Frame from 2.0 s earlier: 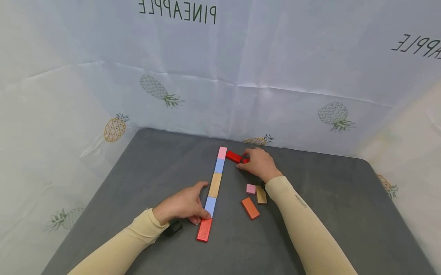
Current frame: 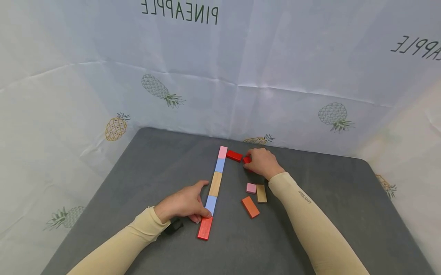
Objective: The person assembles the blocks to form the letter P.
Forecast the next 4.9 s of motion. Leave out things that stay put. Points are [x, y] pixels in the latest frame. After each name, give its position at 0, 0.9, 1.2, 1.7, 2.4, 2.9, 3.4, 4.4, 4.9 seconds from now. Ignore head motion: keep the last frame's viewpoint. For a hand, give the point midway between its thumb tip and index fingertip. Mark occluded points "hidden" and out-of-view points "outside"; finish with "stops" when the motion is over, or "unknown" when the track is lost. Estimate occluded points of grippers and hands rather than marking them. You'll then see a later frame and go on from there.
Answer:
pale wooden block: hidden hidden [274, 184] [276, 182] [276, 182] [269, 178] [262, 172] [259, 174] [259, 175]
right hand: [246, 162] [250, 161] [269, 170] [273, 182] [274, 185] [268, 179] [262, 174] [257, 174] [256, 172]

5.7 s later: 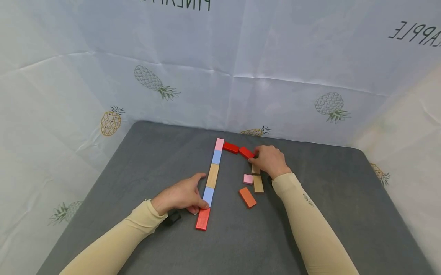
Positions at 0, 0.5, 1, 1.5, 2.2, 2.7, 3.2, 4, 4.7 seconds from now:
small pink square block: [248, 179] [248, 179] [248, 179] [237, 176] [222, 175] stops
right hand: [253, 160] [259, 178] [248, 181] [237, 179] [221, 178] [220, 178] [229, 154] [229, 149] [230, 145]

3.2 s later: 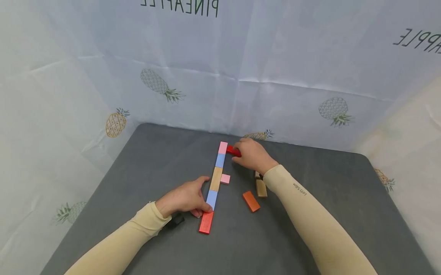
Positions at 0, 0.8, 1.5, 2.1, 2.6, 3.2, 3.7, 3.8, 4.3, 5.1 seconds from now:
right hand: [233, 157] [233, 152] [234, 148] [233, 151] [240, 151] [249, 159] [251, 158] [251, 158] [250, 157] [256, 158]

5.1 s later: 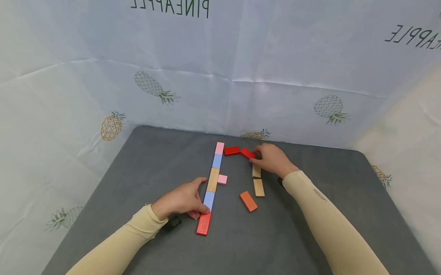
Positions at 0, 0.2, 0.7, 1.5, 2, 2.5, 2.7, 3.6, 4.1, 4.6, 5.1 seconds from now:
tan wooden block: [258, 187] [258, 187] [258, 187] [258, 187] [258, 187] [258, 187] [258, 187] [255, 184] [250, 180] stops
right hand: [252, 158] [258, 166] [257, 172] [257, 169] [256, 169] [261, 171] [264, 181] [254, 188] [250, 184] [250, 183] [247, 200]

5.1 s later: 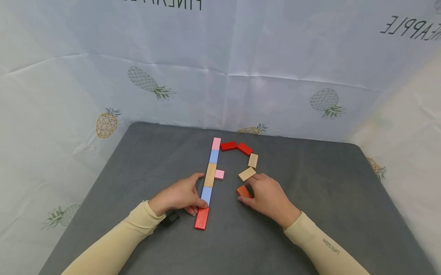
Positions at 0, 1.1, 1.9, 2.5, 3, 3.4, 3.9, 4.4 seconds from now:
orange rectangular block: [244, 193] [229, 177] stops
right hand: [244, 195] [227, 180] [227, 178] [244, 178] [250, 174] [256, 168] [256, 171] [255, 172]

